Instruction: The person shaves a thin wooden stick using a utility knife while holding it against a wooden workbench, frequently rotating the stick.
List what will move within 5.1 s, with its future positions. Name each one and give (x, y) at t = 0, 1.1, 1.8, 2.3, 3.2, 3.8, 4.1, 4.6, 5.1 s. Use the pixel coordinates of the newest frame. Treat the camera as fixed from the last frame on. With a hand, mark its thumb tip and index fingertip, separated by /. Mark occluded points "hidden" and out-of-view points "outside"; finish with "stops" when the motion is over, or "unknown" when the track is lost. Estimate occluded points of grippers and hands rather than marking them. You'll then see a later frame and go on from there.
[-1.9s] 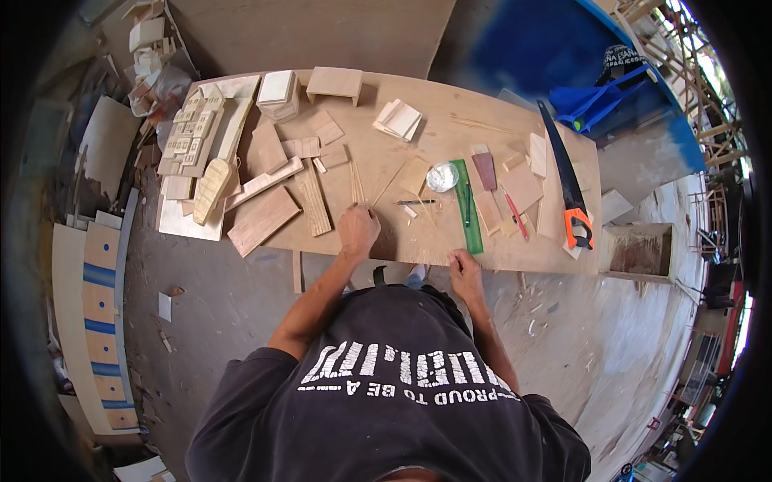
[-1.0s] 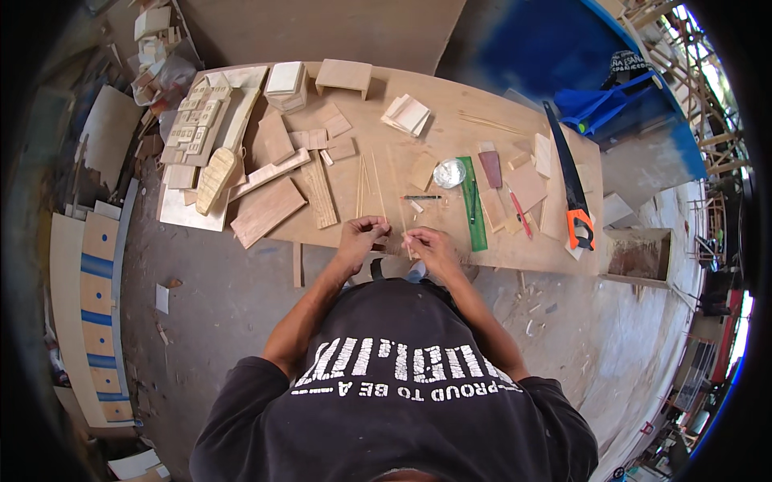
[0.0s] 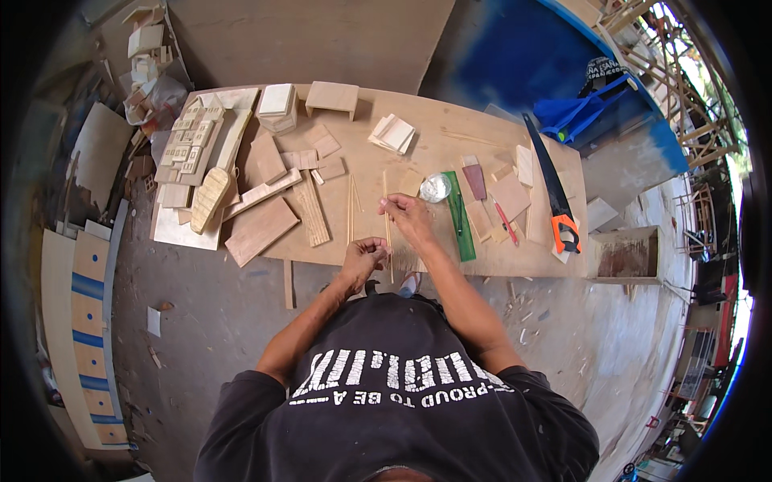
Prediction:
red utility knife: (505, 222) (505, 222) (505, 222) (505, 222) (500, 212) (470, 237) (410, 261) (386, 258) (385, 260)
long thin wooden stick: (388, 229) (415, 214) (391, 239) (387, 236) (406, 240) (411, 242) stops
thin wooden stick: (386, 207) (387, 216) (373, 191) stops
left hand: (389, 249)/(390, 249) (389, 246)/(391, 248) (371, 240)/(372, 238) (371, 239)/(369, 237) (365, 241)/(365, 236) (372, 241)/(372, 239) stops
right hand: (382, 202)/(382, 209) (419, 189)/(413, 190) (398, 242)/(392, 238) (398, 243)/(395, 238) (500, 222)/(504, 209) (469, 238)/(468, 235) (406, 268)/(410, 261) (383, 266)/(390, 266) (384, 267)/(392, 266)

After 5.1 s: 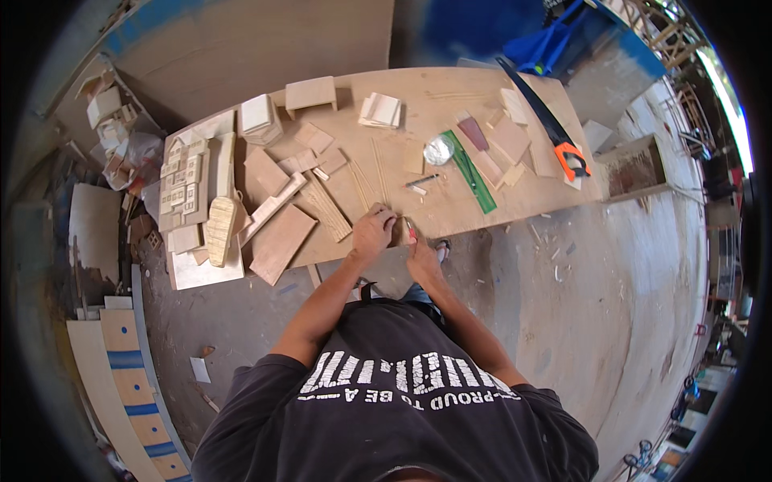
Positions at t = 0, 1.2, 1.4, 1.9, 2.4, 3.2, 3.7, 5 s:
left hand: (394, 219)/(393, 217) (389, 224)/(390, 217) (389, 221)/(390, 216) (389, 219)/(390, 215) (386, 217)/(387, 213) (393, 235)/(396, 222) stops
right hand: (411, 241)/(417, 238) (409, 237)/(416, 240) (408, 237)/(415, 240) (407, 239)/(415, 240) (406, 238)/(414, 242) (406, 237)/(411, 248) (404, 239)/(407, 251) (411, 245)/(411, 260)

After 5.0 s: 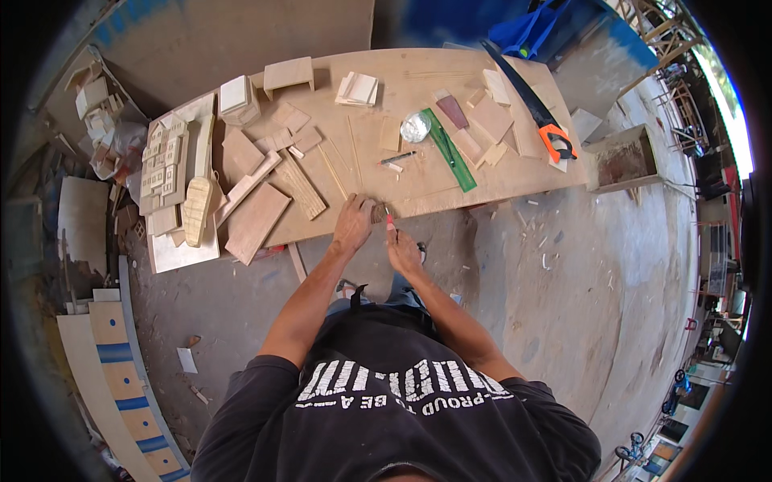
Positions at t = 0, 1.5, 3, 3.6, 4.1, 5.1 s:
left hand: (370, 211)/(372, 205) (374, 236)/(373, 210) (369, 205)/(370, 202) stops

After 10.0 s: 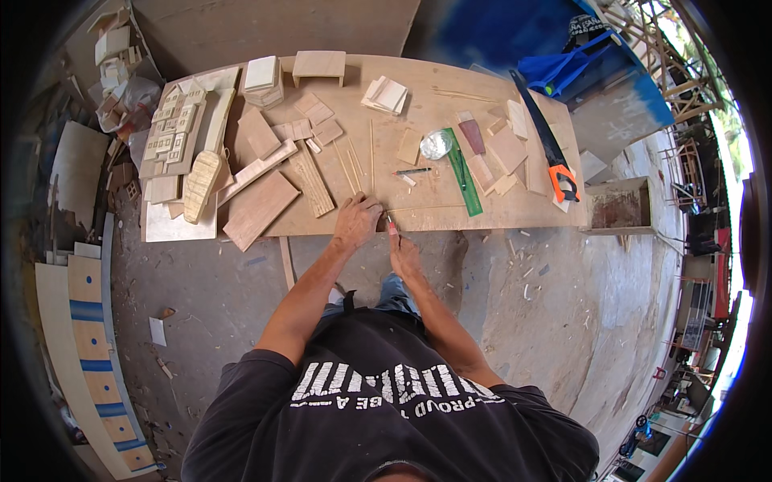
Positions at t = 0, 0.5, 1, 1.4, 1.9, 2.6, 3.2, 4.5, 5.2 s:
red utility knife: (392, 228) (391, 228) (389, 225) (433, 220) (427, 202) (401, 204) (403, 212) (421, 225) (401, 210)
left hand: (379, 214)/(379, 212) (379, 214)/(379, 212) (378, 214)/(377, 212) (343, 205)/(345, 201) (366, 224)/(362, 217) (411, 201)/(420, 205) (409, 212)/(415, 219) (410, 235)/(411, 236) (373, 212)/(373, 209)
right hand: (391, 229)/(392, 241) (390, 229)/(391, 244) (388, 224)/(390, 241) (421, 221)/(419, 233) (429, 211)/(431, 205) (417, 239)/(422, 221) (412, 248)/(412, 232) (420, 240)/(423, 229) (417, 212)/(413, 207)

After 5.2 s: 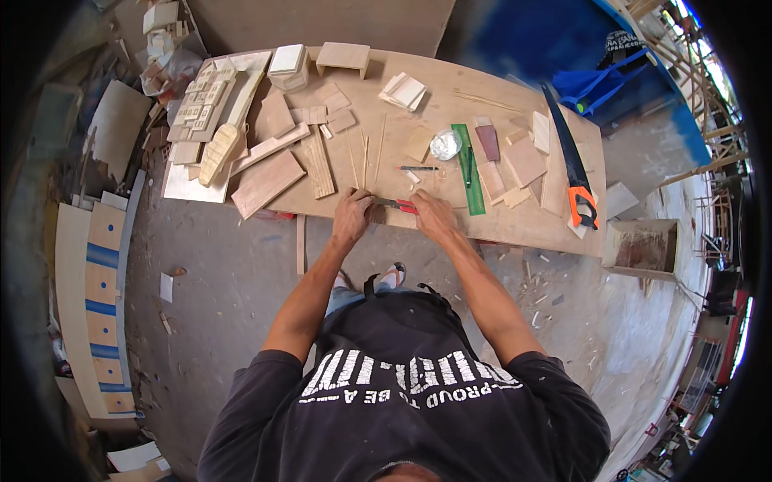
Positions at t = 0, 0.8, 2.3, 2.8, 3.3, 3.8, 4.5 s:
red utility knife: (403, 206) (386, 196) (383, 195) (383, 197) (409, 218) (392, 227) (393, 224)
left hand: (374, 204)/(375, 201) (377, 207)/(378, 202) (363, 217)/(362, 208) (386, 230)/(379, 202) (380, 225)/(381, 201) stops
right hand: (419, 211)/(416, 205) (387, 204)/(389, 199) (387, 201)/(388, 195) (384, 202)/(389, 197) (401, 230)/(411, 223) (384, 235)/(395, 231) (384, 236)/(399, 229)

